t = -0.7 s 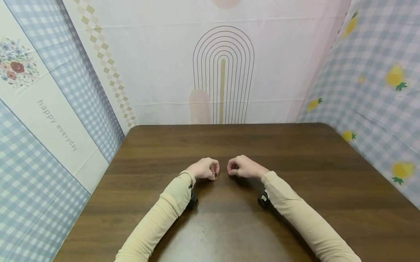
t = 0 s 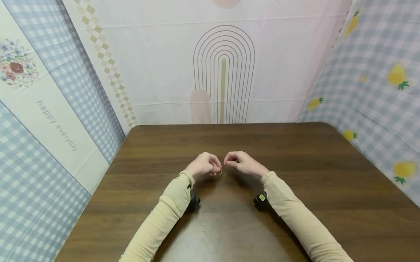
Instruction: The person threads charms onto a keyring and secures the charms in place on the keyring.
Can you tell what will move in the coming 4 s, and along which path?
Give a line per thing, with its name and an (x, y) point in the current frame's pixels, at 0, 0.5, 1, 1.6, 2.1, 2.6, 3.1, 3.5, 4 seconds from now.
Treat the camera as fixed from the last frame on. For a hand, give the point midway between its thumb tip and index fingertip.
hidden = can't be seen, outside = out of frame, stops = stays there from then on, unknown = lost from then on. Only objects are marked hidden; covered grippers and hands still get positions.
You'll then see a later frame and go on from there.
metal keyring: (219, 172) (223, 156) (223, 156) (221, 156) (222, 151) (222, 147) (219, 149) (222, 150) (223, 152)
left hand: (222, 169) (224, 154) (224, 154) (223, 154) (222, 149) (222, 146) (222, 146) (224, 148) (225, 151)
right hand: (228, 163) (228, 152) (228, 151) (227, 154) (231, 149) stops

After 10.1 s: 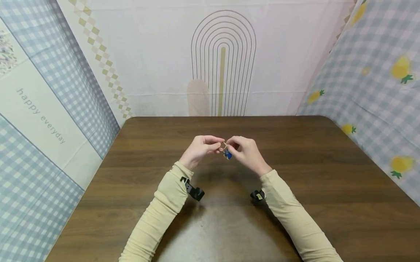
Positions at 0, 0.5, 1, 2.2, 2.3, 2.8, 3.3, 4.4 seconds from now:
small blue charm: (228, 155) (226, 153) (227, 151) (226, 149) (226, 149) (228, 147) (229, 147) (238, 140)

